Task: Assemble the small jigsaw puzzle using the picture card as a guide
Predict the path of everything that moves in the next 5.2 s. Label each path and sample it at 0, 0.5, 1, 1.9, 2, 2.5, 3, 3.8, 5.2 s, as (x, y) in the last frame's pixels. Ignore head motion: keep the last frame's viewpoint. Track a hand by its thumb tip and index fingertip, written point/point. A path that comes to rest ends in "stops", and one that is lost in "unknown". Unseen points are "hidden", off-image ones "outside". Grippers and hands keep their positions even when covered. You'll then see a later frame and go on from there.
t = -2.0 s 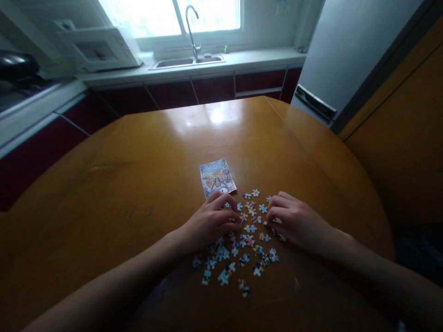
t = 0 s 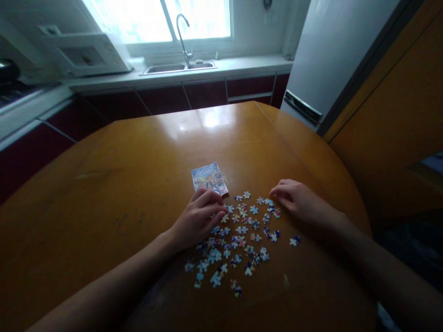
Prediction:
pale blue puzzle piece: (246, 195) (246, 195) (246, 195) (246, 195) (246, 195) (246, 195) (246, 195) (263, 184) (264, 187)
white and navy puzzle piece: (295, 241) (279, 246) (284, 245) (295, 244) stops
left hand: (223, 213)/(230, 213) (201, 211)/(208, 212) (206, 279)/(219, 264) (193, 196)/(197, 192) (192, 196)/(197, 192) (193, 196)/(198, 193) (193, 196)/(198, 193) (193, 196)/(198, 193) (179, 189)/(195, 191)
right hand: (276, 197)/(271, 199) (280, 245)/(282, 253) (240, 239)/(240, 245) (258, 176)/(253, 178) (258, 177)/(254, 178) (258, 179)/(255, 180) (247, 196)/(250, 196) (267, 185)/(265, 186) (262, 179)/(263, 183)

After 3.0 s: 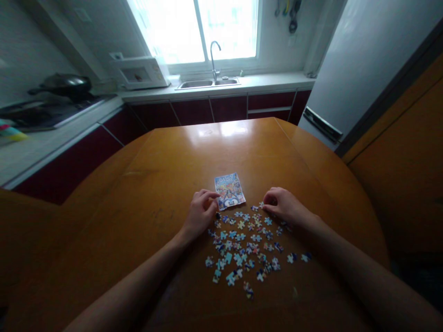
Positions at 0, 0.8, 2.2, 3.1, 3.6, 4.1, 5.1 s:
pale blue puzzle piece: (262, 206) (279, 198) stops
dark blue puzzle piece: hidden hidden hidden hidden hidden (212, 234) (204, 248)
left hand: (216, 201)/(221, 199) (216, 201)/(220, 199) (208, 194)/(218, 196) (203, 194)/(216, 197) (203, 194)/(217, 197) (222, 244)/(223, 240) (207, 251)/(211, 245)
right hand: (263, 207)/(266, 207) (283, 199)/(280, 199) (278, 192)/(278, 197) (277, 203)/(278, 203) (278, 201)/(278, 204) (285, 206)/(286, 210) (291, 212)/(292, 219)

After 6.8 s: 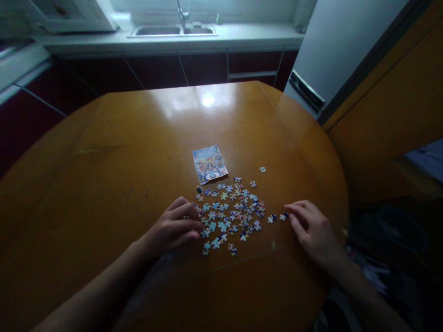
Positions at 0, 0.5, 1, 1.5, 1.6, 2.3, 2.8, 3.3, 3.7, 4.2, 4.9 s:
white and navy puzzle piece: (284, 217) (269, 219) (269, 219) hidden hidden hidden hidden hidden hidden hidden hidden
white and navy puzzle piece: (272, 219) (270, 233) hidden hidden hidden (270, 234) stops
left hand: (200, 237)/(206, 230) (194, 232)/(204, 227) (193, 231)/(203, 227) (192, 229)/(203, 227) (192, 229)/(203, 227) (191, 229)/(202, 227) (191, 228)/(202, 226) (190, 225)/(202, 225) (188, 220)/(201, 220) (187, 218)/(200, 219) (186, 216)/(200, 218)
right hand: (292, 213)/(285, 208) (284, 234)/(272, 223) (270, 242)/(259, 227) (258, 215)/(252, 209) (252, 211)/(247, 206) (274, 199)/(274, 200) (243, 219)/(237, 220) (280, 189)/(273, 186) (287, 194)/(276, 190) (283, 194)/(273, 192) (276, 192)/(271, 193)

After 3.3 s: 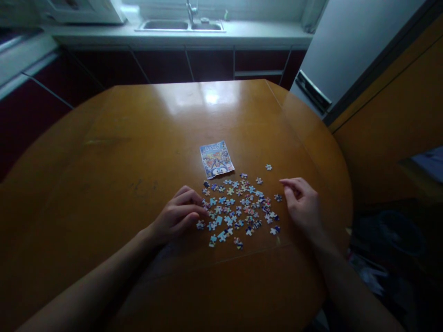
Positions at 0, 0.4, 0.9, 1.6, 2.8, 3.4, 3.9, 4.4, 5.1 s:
left hand: (199, 216)/(210, 217) (197, 212)/(208, 213) (196, 210)/(207, 212) (195, 208)/(207, 211) (194, 206)/(206, 210) (194, 206)/(206, 211) (195, 206)/(206, 211) (195, 205)/(205, 213) (177, 189)/(189, 200)
right hand: (286, 186)/(279, 184) (293, 192)/(282, 188) (288, 192)/(278, 190) (281, 190)/(276, 190) (269, 196)/(276, 198) (277, 191)/(276, 194) stops

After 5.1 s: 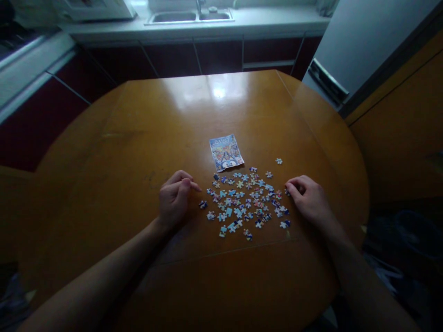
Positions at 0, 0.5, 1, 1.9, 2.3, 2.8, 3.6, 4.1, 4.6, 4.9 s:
right hand: (287, 184)/(286, 188) (287, 184)/(286, 189) (289, 184)/(287, 188) (272, 152)/(268, 153) (291, 146)/(287, 145) (279, 165)/(278, 163) (275, 165)/(275, 166) (274, 167)/(274, 168) stops

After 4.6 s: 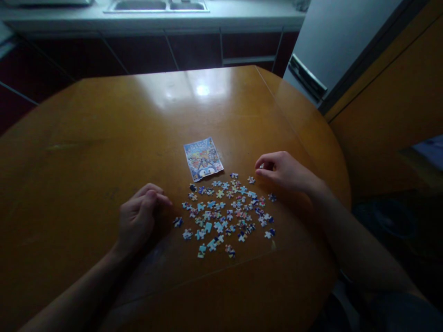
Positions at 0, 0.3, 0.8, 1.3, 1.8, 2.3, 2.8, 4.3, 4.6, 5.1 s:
left hand: (156, 192)/(168, 206) (156, 192)/(169, 206) (157, 191)/(170, 206) (158, 191)/(171, 206) (161, 191)/(175, 206) (163, 192)/(176, 205) (191, 232)/(198, 225) (177, 248)/(192, 235) (163, 230)/(178, 229) (165, 211)/(182, 215)
right hand: (256, 172)/(256, 173) (255, 175)/(256, 176) (253, 184)/(252, 185) (253, 183)/(252, 184) (251, 183)/(252, 184) (251, 183)/(252, 184) (246, 187)/(246, 189) (248, 181)/(248, 182) stops

